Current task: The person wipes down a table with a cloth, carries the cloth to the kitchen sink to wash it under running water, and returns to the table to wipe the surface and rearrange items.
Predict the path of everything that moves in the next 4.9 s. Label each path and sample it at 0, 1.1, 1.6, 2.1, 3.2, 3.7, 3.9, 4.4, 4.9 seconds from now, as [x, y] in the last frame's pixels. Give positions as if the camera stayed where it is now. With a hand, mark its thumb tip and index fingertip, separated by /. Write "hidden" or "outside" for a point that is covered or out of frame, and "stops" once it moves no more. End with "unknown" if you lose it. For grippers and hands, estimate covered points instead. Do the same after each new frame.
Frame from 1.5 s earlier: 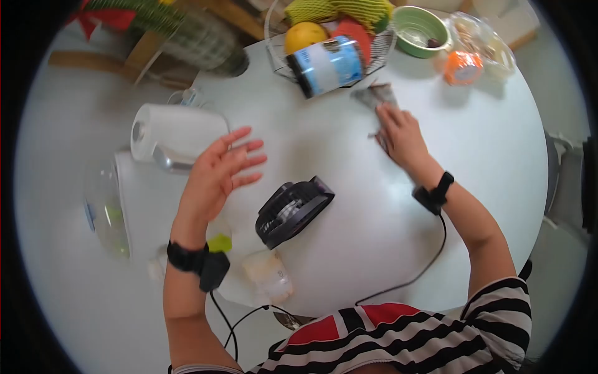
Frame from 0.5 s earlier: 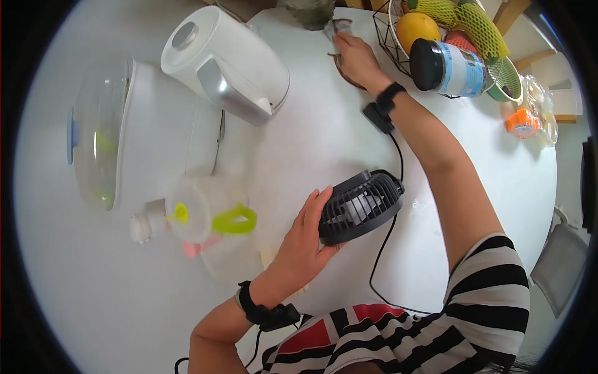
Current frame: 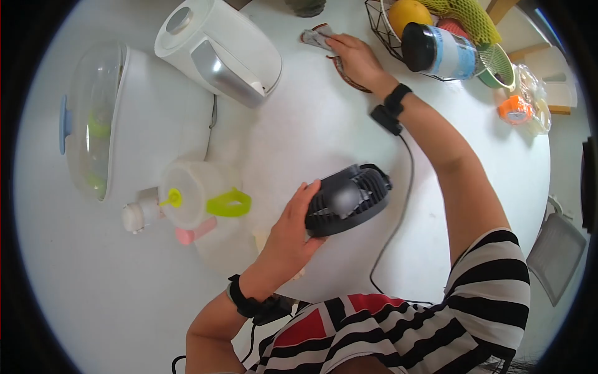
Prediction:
gray cloth with orange trim: [322, 39] [444, 194] [284, 103] [221, 128] [304, 128] [281, 74] [223, 104] [286, 71] [270, 122]
small black desk fan: [347, 200] [367, 82] stops
pale yellow tissue pack: [264, 243] [264, 243] [284, 250] [289, 239] [291, 267] stops
white electric kettle: [220, 50] [220, 50] [220, 50] [220, 50] [227, 36] [216, 22] [224, 19] [216, 41] [235, 83]
left hand: [326, 233]/[315, 183] [362, 129]/[329, 88] [275, 296]/[273, 274] [295, 285]/[289, 258] [242, 40]/[239, 42] [216, 26]/[217, 33] [224, 20]/[222, 26] [189, 72]/[191, 73] [211, 127]/[180, 95]
right hand: [340, 54]/[329, 41] [443, 214]/[448, 201] [289, 126]/[282, 107] [235, 146]/[224, 133] [314, 156]/[312, 135] [277, 101]/[278, 85] [245, 129]/[233, 118] [286, 92]/[287, 76] [280, 140]/[269, 128]

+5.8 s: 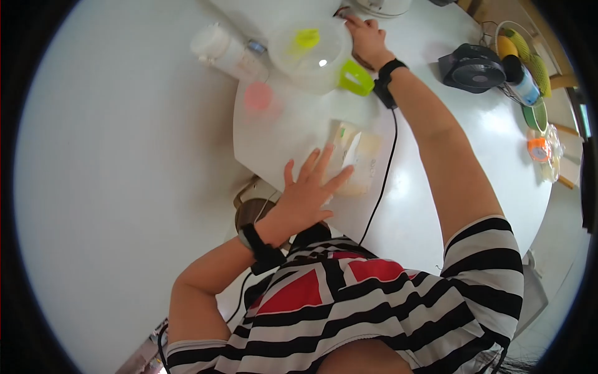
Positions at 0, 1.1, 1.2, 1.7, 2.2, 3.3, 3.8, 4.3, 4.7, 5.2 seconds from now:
gray cloth with orange trim: [347, 15] [445, 173] [457, 178] [441, 184] [507, 162] [446, 201] [411, 305] [424, 369] outside outside
pale yellow tissue pack: [353, 159] [384, 155] [396, 153] [376, 163] [330, 140] [419, 221] hidden hidden hidden hidden
left hand: [330, 212]/[350, 172] [384, 149]/[365, 134] [396, 159]/[380, 126] [385, 178]/[372, 144] [345, 151]/[292, 93] [455, 209]/[456, 184] [491, 272]/[500, 254] unknown
right hand: [353, 38]/[344, 22] [438, 194]/[445, 180] [447, 195]/[457, 183] [430, 207]/[435, 197] [501, 179]/[501, 174] [435, 218]/[438, 209] [411, 309]/[408, 301] [426, 372]/[430, 373] outside outside

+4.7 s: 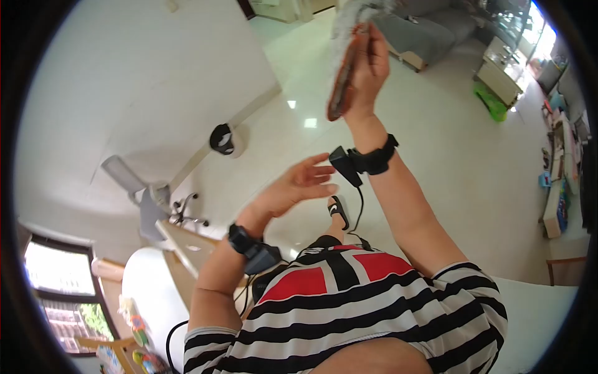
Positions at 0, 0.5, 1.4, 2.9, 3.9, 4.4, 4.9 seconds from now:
gray cloth with orange trim: [349, 51] [332, 64] [392, 108] [404, 99] [387, 42] [386, 38] [408, 22]
left hand: [332, 188]/[331, 158] [385, 146]/[382, 158] [222, 125]/[230, 118] [318, 94]/[320, 93] [375, 26]/[384, 39] [384, 36]/[387, 38] [386, 14]/[406, 24]
right hand: [365, 38]/[363, 24] [345, 63]/[338, 53] [405, 97]/[393, 92] [411, 94]/[405, 89] [390, 36]/[390, 37] [398, 26]/[399, 35] [419, 9]/[419, 8]

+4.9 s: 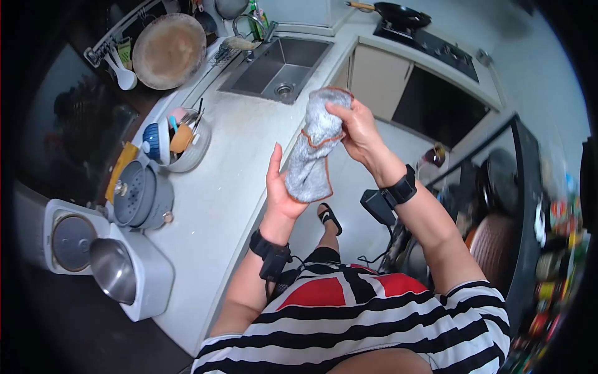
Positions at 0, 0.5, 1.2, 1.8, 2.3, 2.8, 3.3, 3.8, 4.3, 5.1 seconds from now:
gray cloth with orange trim: [316, 145] [277, 71] [262, 74] [268, 82] [268, 81] [267, 76] [261, 78] [268, 79] [262, 74] [267, 78]
chrome faucet lever: [271, 31] [271, 31] [244, 46] [245, 17] stops
left hand: [274, 146]/[313, 144] [259, 67]/[275, 64] [255, 72]/[254, 74] [266, 81]/[253, 85] [249, 92]/[256, 83] [252, 75]/[255, 72] [246, 90]/[252, 87] [259, 81]/[265, 76] [241, 82]/[245, 80] [259, 77]/[261, 74]
right hand: [329, 105]/[325, 96] [279, 48]/[283, 51] [244, 50]/[244, 56] [256, 76]/[258, 79] [256, 69]/[257, 74] [254, 64]/[258, 65] [255, 60]/[261, 67] [258, 70]/[262, 71] [261, 63]/[267, 71] [255, 68]/[257, 67]

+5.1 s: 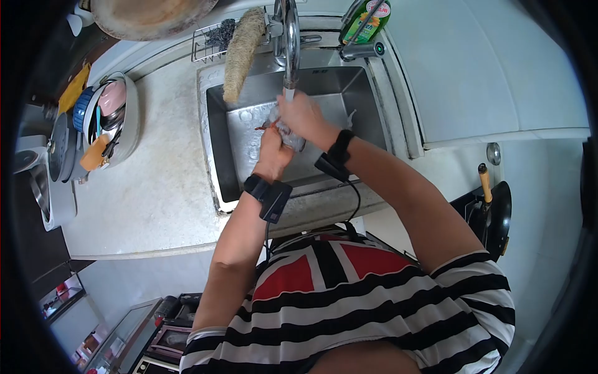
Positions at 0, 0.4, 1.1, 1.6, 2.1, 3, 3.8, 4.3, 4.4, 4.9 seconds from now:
gray cloth with orange trim: [284, 131] [274, 123] [308, 124] [288, 123] [284, 125] [352, 125] [219, 169] [149, 258] [143, 265] [119, 287]
chrome faucet lever: [311, 38] [311, 38] [311, 38] [313, 42] [306, 50] [306, 50] hidden hidden hidden hidden
left hand: [278, 115]/[287, 111] [257, 107]/[290, 108] [308, 120]/[320, 122] [293, 113]/[297, 113] [284, 115]/[295, 117] [367, 132]/[360, 127] [211, 187]/[204, 153] [143, 266]/[138, 256] [137, 271]/[134, 262] [109, 284]/[110, 280]
right hand: [280, 104]/[288, 101] [281, 135]/[289, 127] [282, 101]/[286, 112] [295, 73]/[302, 54] [291, 77]/[302, 65] [336, 107]/[329, 115] [232, 155]/[216, 131] [148, 243]/[142, 243] [140, 253]/[136, 251] [117, 284]/[117, 279]

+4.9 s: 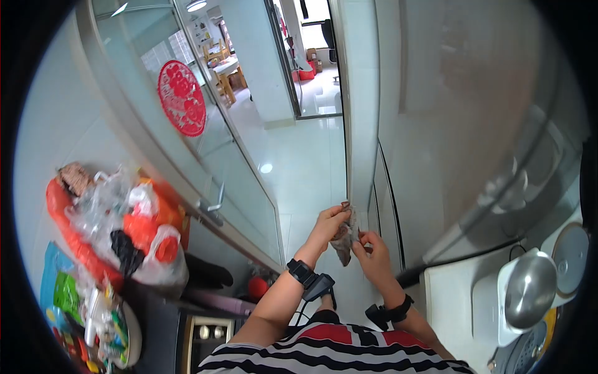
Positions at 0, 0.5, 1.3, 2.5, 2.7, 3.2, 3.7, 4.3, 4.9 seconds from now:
gray cloth with orange trim: [346, 234] [347, 182] [317, 153] [229, 142] [228, 135] [244, 99] [201, 109] [206, 112] [229, 104]
left hand: [348, 211]/[352, 212] [344, 160]/[348, 171] [303, 142]/[303, 144] [227, 131]/[221, 135] [210, 117]/[208, 120] [197, 119]/[194, 122] [183, 123]/[183, 127] stops
right hand: [356, 242]/[362, 244] [362, 168]/[366, 171] [320, 135]/[322, 139] [225, 160]/[218, 154] [225, 139]/[221, 138] [245, 92]/[241, 95] [201, 103]/[197, 106] [201, 113]/[203, 115] [224, 106]/[229, 106]

